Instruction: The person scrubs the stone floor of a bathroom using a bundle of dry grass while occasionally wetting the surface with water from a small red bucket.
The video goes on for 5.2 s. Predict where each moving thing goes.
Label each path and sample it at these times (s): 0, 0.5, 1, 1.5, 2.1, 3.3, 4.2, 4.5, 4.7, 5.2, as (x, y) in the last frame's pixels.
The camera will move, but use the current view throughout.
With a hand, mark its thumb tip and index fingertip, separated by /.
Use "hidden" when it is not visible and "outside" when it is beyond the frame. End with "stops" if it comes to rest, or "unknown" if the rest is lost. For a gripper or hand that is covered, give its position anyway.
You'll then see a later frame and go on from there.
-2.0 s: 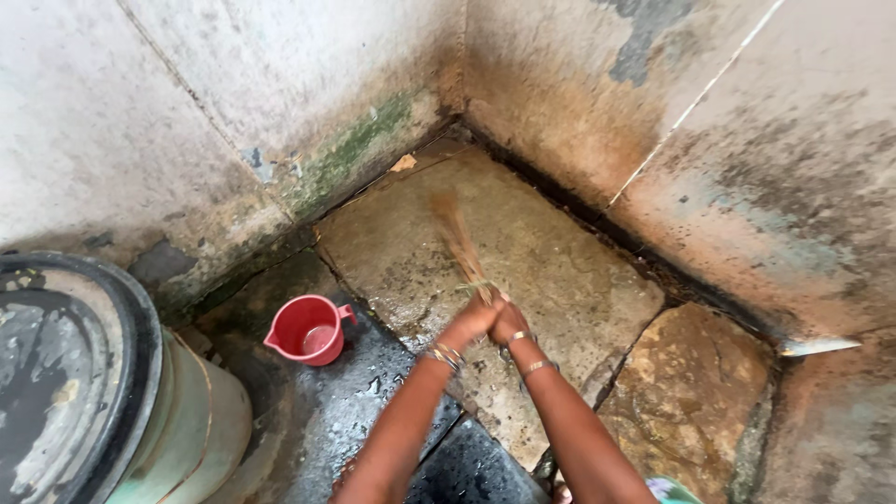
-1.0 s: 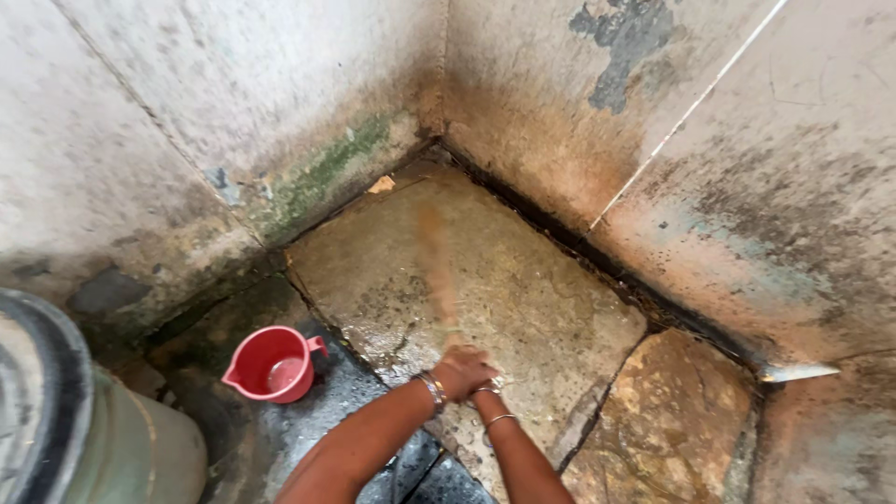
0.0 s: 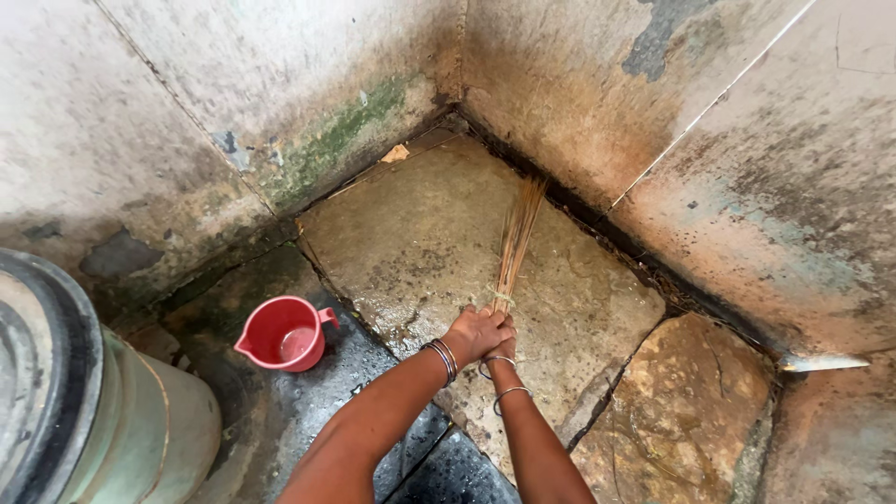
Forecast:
tied dry grass broom: (515, 249) (472, 259) (460, 265) (415, 287) (439, 283) (460, 277) (486, 272) (445, 269) (520, 276) (471, 267)
left hand: (486, 356)/(508, 335) (489, 354)/(502, 332) (490, 354)/(493, 341) (483, 354)/(473, 341) (492, 345)/(468, 332) (498, 371)/(485, 359) (502, 362)/(485, 334) (499, 355)/(479, 335) (514, 354)/(495, 333) (507, 351)/(486, 335)
right hand: (470, 328)/(482, 316) (492, 338)/(507, 336) (494, 351)/(511, 330) (465, 375)/(470, 360) (497, 353)/(516, 330) (484, 368)/(503, 342) (457, 352)/(464, 332) (478, 348)/(486, 342) (487, 343)/(497, 337) (480, 341)/(494, 332)

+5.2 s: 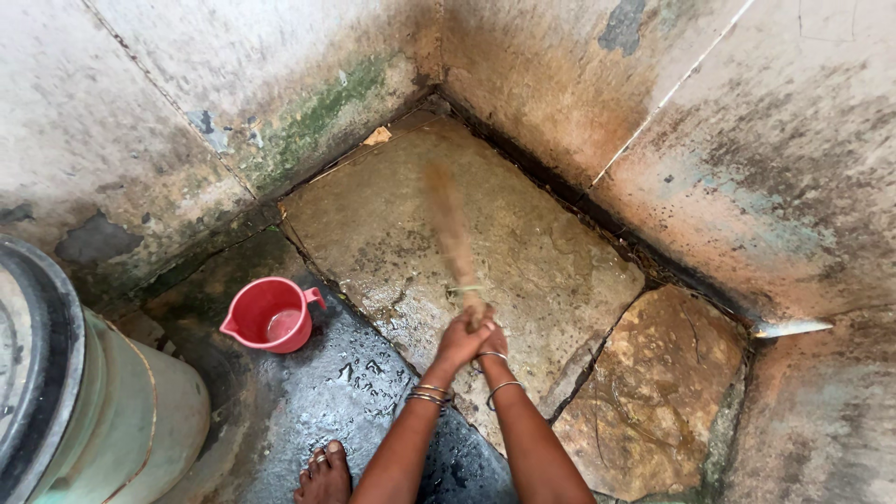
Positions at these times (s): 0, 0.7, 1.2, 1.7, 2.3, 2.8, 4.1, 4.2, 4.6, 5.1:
tied dry grass broom: (455, 245) (478, 243) (429, 252) (408, 256) (420, 249) (490, 248) (490, 253) (455, 248) (479, 253) (406, 256)
left hand: (491, 324)/(471, 310) (494, 320)/(478, 306) (483, 332)/(472, 325) (472, 328)/(443, 308) (473, 328)/(439, 308) (493, 334)/(471, 311) (489, 330)/(466, 314) (479, 334)/(461, 315) (490, 335)/(474, 323) (473, 332)/(445, 316)
right hand: (466, 318)/(479, 309) (467, 321)/(482, 303) (463, 332)/(478, 311) (445, 341)/(460, 315) (444, 336)/(462, 309) (460, 334)/(463, 312) (459, 337)/(462, 314) (450, 340)/(449, 316) (456, 332)/(463, 321) (448, 338)/(462, 313)

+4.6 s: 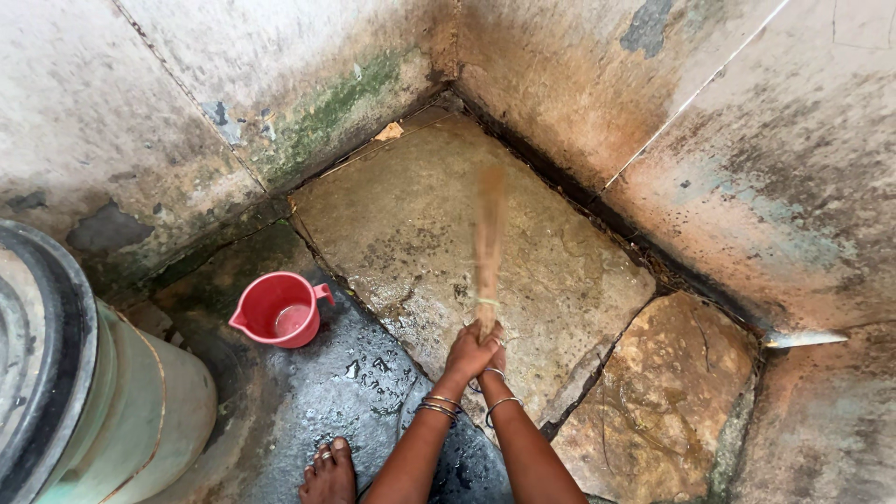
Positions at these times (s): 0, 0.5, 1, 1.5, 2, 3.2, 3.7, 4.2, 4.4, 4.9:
tied dry grass broom: (489, 252) (415, 254) (448, 248) (516, 246) (479, 246) (533, 285) (448, 276) (450, 271) (454, 274) (424, 265)
left hand: (499, 336)/(483, 323) (481, 333)/(453, 315) (482, 325)/(469, 317) (512, 331)/(487, 312) (502, 329)/(477, 319) (509, 357)/(486, 338) (480, 344)/(459, 328) (488, 350)/(462, 334) (487, 354)/(463, 333) (487, 342)/(468, 323)
right hand: (463, 331)/(471, 321) (455, 337)/(470, 313) (454, 332)/(468, 310) (473, 331)/(477, 313) (480, 329)/(494, 318) (520, 365)/(544, 348) (485, 356)/(496, 344) (465, 361)/(474, 353) (489, 362)/(503, 339) (472, 350)/(481, 337)

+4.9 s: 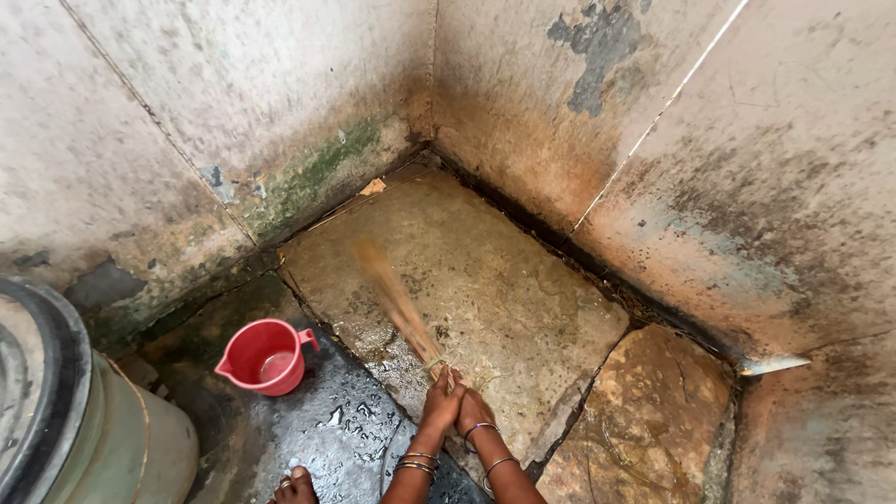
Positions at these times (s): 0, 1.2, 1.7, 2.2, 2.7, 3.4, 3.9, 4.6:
tied dry grass broom: (403, 308) (415, 279) (434, 258) (465, 258) (473, 271) (464, 268) (460, 271) (432, 272)
left hand: (465, 380)/(447, 363) (455, 345)/(435, 337) (453, 326)/(433, 318) (479, 326)/(465, 312) (483, 348)/(462, 330) (477, 340)/(460, 331) (476, 344)/(458, 332) (473, 348)/(456, 333)
right hand: (452, 389)/(461, 377) (437, 358)/(450, 347) (433, 337)/(446, 319) (454, 335)/(472, 315) (462, 346)/(479, 331) (455, 351)/(470, 332) (454, 354)/(471, 338) (460, 353)/(472, 328)

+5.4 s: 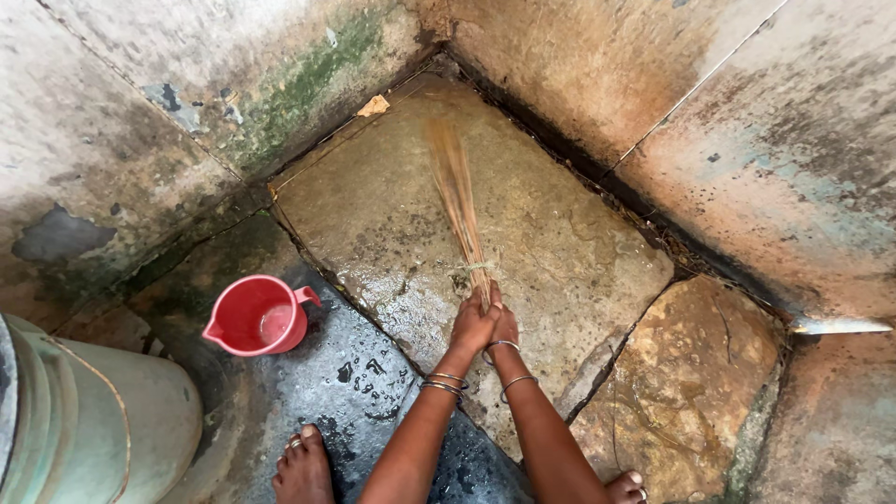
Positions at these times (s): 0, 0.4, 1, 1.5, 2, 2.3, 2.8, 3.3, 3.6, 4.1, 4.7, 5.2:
tied dry grass broom: (461, 213) (462, 212) (489, 229) (491, 231) (503, 238) (444, 236) (415, 236) (447, 232) (492, 229) (413, 235) (401, 240) (464, 229)
left hand: (498, 305)/(477, 287) (497, 305)/(475, 286) (502, 317)/(485, 299) (520, 311)/(499, 296) (530, 355)/(510, 311) (514, 350)/(487, 310) (501, 326)/(470, 299) (501, 326)/(473, 301) (509, 321)/(483, 299) (489, 318)/(465, 299) (486, 321)/(465, 299) (493, 321)/(463, 303)
right hand: (478, 310)/(491, 282) (475, 313)/(491, 284) (490, 324)/(503, 314) (487, 319)/(509, 287) (476, 315)/(503, 289) (468, 327)/(485, 295) (467, 324)/(479, 297) (462, 328)/(471, 298) (483, 318)/(496, 305) (465, 314)/(478, 307) (457, 333)/(469, 305) (462, 325)/(481, 304)

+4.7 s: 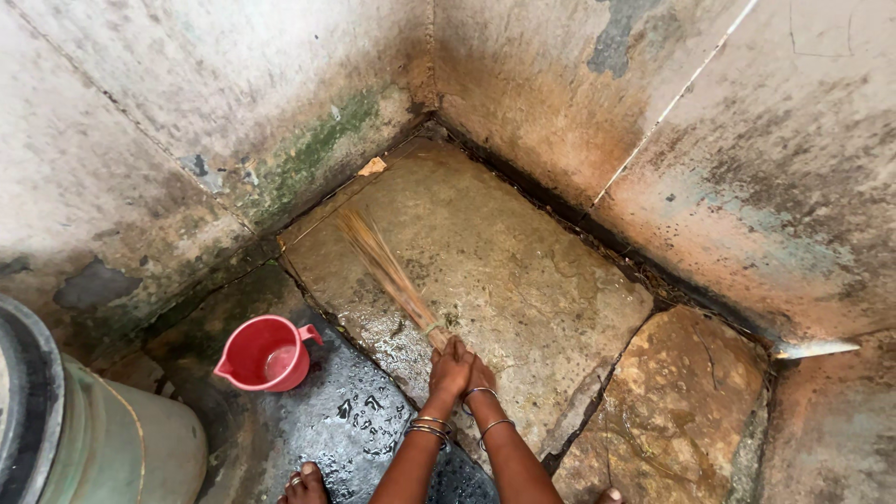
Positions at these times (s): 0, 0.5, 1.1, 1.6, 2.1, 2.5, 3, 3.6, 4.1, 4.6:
tied dry grass broom: (395, 280) (451, 269) (486, 186) (512, 189) (475, 189) (487, 178) (553, 160) (636, 83) (596, 143) (583, 168)
left hand: (474, 351)/(454, 333) (481, 352)/(453, 337) (536, 251)/(511, 244) (524, 287)/(523, 266) (501, 302)/(468, 264) (513, 298)/(485, 254) (548, 276)/(545, 245) (599, 263)/(580, 206) (606, 256)/(589, 210) (601, 237)/(595, 213)
right hand: (449, 366)/(460, 340) (453, 358)/(470, 338) (491, 280)/(501, 265) (501, 287)/(531, 265) (482, 304)/(506, 274) (491, 293)/(519, 262) (538, 278)/(554, 263) (596, 276)/(633, 229) (604, 262)/(634, 224) (598, 255)/(620, 223)

